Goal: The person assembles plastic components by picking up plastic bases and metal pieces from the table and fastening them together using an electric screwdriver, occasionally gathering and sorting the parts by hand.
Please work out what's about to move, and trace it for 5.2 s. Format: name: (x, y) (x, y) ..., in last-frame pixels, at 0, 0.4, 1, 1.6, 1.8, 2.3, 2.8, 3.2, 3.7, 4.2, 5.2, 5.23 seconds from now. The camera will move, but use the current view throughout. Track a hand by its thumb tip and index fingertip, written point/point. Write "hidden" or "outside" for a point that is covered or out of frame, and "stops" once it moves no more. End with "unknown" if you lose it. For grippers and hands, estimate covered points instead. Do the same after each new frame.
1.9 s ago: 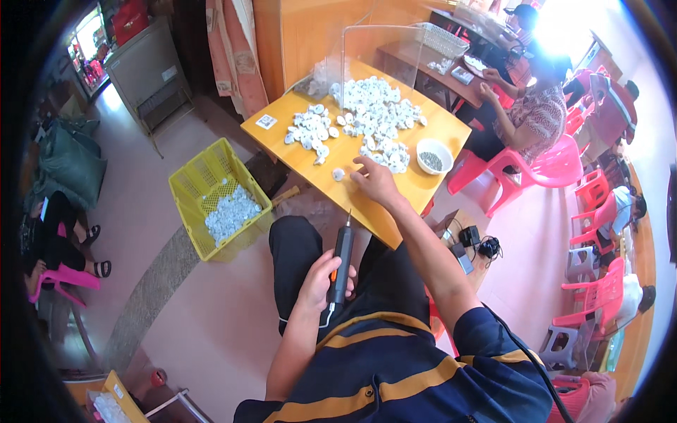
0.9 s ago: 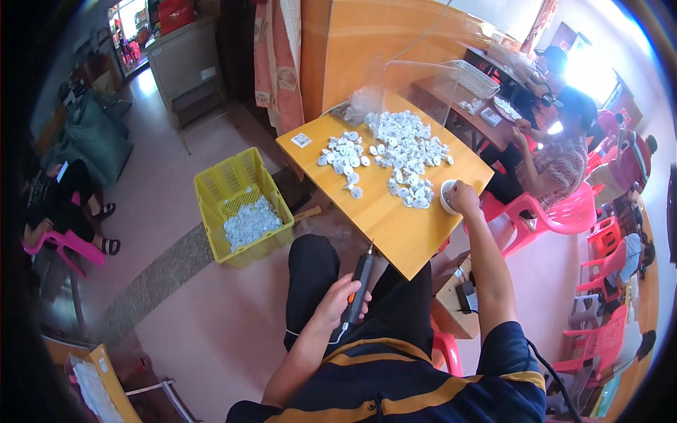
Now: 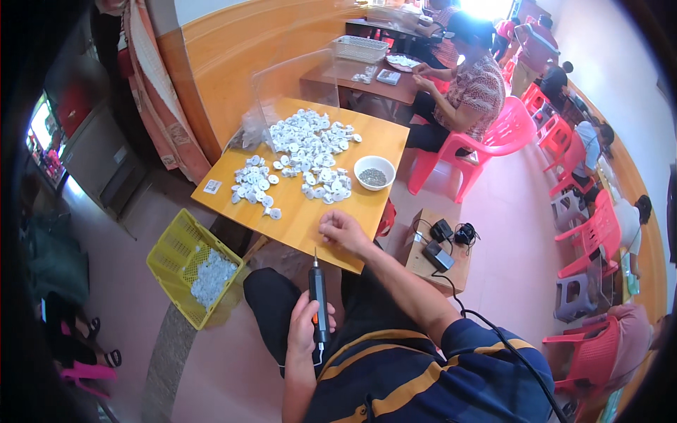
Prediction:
round white plastic part: hidden hidden hidden hidden hidden hidden hidden (329, 201) (333, 216) (323, 231) (322, 238) (322, 238)
right hand: (321, 224)/(323, 223) (321, 230)/(322, 233) (324, 236)/(322, 235) (317, 242)/(316, 238) (317, 242)/(316, 238) (318, 242)/(315, 239) (327, 214)/(327, 204) (330, 203)/(329, 195) (340, 210)/(332, 206) (328, 226)/(320, 220) (321, 237)/(319, 235) (321, 238)/(319, 236)

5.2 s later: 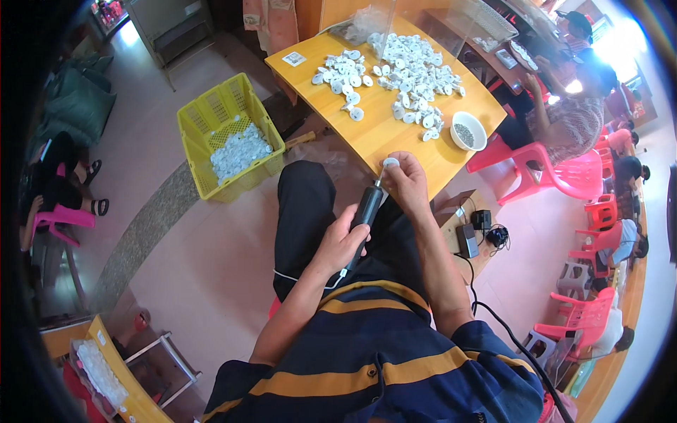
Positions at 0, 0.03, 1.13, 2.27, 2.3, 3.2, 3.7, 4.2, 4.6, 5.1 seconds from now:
black electric screwdriver: (361, 225) (360, 225) (360, 226) (360, 227) (360, 228) (359, 226) (359, 226) (358, 225) (358, 227) (303, 217)
left hand: (366, 227)/(368, 211) (366, 227)/(368, 211) (366, 227)/(367, 212) (364, 227)/(369, 216) (364, 227)/(369, 216) (360, 226)/(366, 218) (361, 225)/(366, 217) (360, 224)/(365, 215) (360, 223)/(364, 214) (302, 217)/(305, 203)

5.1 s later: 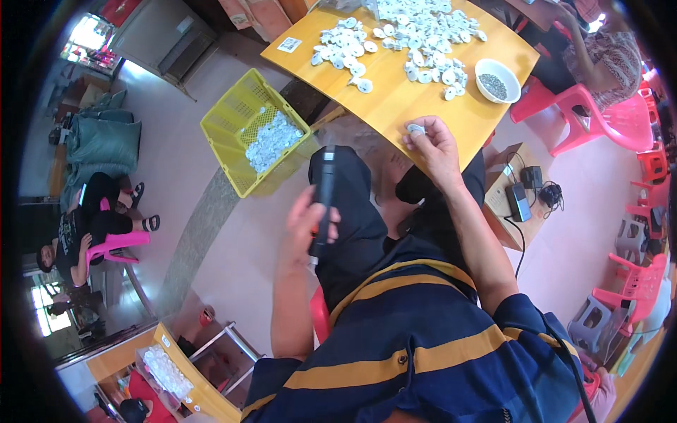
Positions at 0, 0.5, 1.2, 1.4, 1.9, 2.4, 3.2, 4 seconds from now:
black electric screwdriver: (323, 206) (315, 215) (315, 207) (314, 202) stops
round white plastic part: (416, 130) (426, 111) (439, 116) (425, 105) hidden hidden hidden hidden
left hand: (322, 206)/(326, 188) (320, 219)/(310, 214) (326, 211)/(311, 206) (322, 207)/(307, 202) (300, 86)/(272, 62) (353, 51)/(342, 42) (336, 56)/(334, 48) (246, 101)/(220, 100)
right hand: (413, 129)/(412, 124) (421, 111)/(419, 112) (434, 122)/(440, 102) (414, 122)/(427, 92) (345, 94)/(368, 44) (352, 60)/(357, 42) (343, 45)/(342, 44) (299, 60)/(299, 36)

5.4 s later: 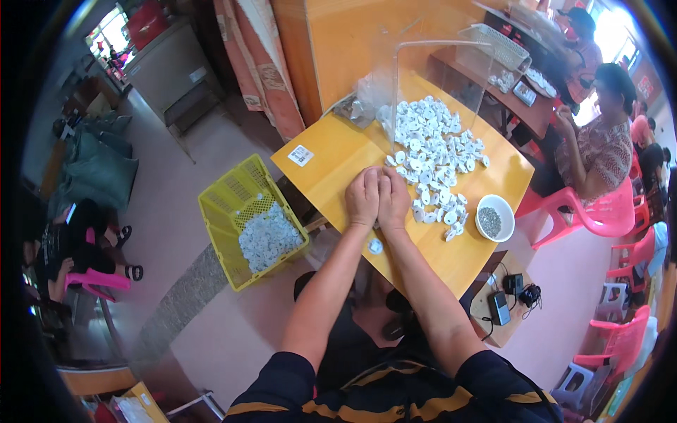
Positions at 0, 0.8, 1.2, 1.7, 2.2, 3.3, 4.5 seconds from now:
handful of white plastic parts: (378, 187) (336, 187) (263, 234) hidden hidden hidden hidden
few round white plastic parts: hidden hidden (385, 221) (385, 221) (378, 278) hidden hidden
left hand: (374, 171)/(379, 170) (324, 173)/(335, 165) (260, 230)/(268, 223) (329, 198)/(329, 184) (397, 274)/(398, 253) (319, 315)/(320, 302) (322, 312)/(314, 314)
right hand: (384, 178)/(385, 168) (341, 175)/(341, 166) (259, 223)/(262, 219) (346, 247)/(326, 241) (395, 264)/(381, 252) (314, 244)/(310, 229) (437, 237)/(431, 225)

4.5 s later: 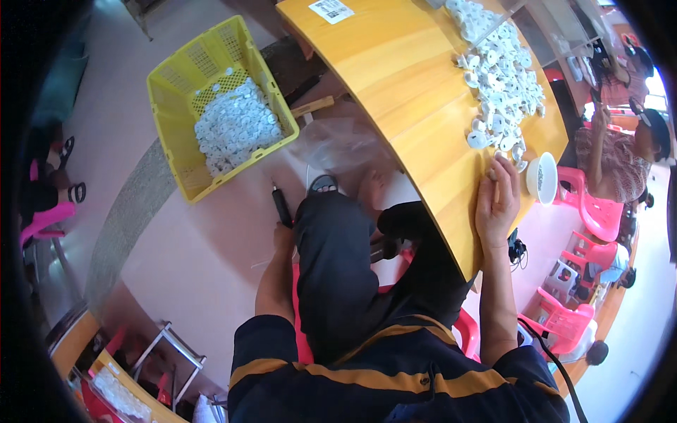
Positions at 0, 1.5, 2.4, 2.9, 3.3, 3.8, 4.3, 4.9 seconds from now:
black electric screwdriver: (282, 208) hidden (296, 191) (308, 201) (320, 213) (320, 202) (322, 197) (323, 206)
left hand: (295, 219)/(284, 220) (291, 224)/(280, 216) (293, 200)/(287, 189) (304, 209)/(302, 195) (314, 219)/(325, 207) (313, 209)/(325, 196) (315, 202)/(323, 190) (316, 213)/(325, 200)
right hand: (493, 178)/(493, 162) (479, 170)/(477, 162) (481, 177)/(479, 170) (482, 176)/(479, 169) (483, 176)/(478, 169) (484, 176)/(481, 170) (487, 178)/(487, 172) (487, 179)/(486, 173)

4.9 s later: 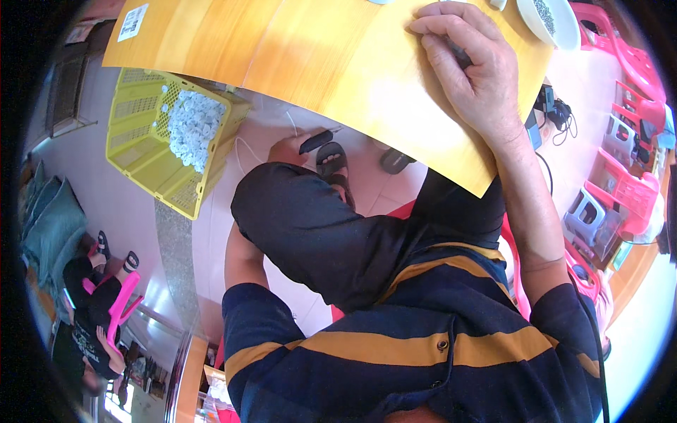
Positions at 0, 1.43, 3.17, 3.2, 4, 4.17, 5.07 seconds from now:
black electric screwdriver: (312, 144) (183, 219) (296, 163) (298, 164) (308, 163) (303, 166) (256, 215)
left hand: (307, 155)/(311, 137) (200, 250)/(169, 219) (290, 178)/(290, 159) (291, 177)/(292, 158) (300, 174)/(303, 157) (297, 175)/(301, 158) (264, 228)/(254, 213)
right hand: (434, 38)/(425, 29) (400, 55)/(370, 26) (475, 102)/(465, 88) (471, 103)/(462, 90) (478, 89)/(466, 77) (478, 89)/(465, 76) (483, 59)/(470, 47)

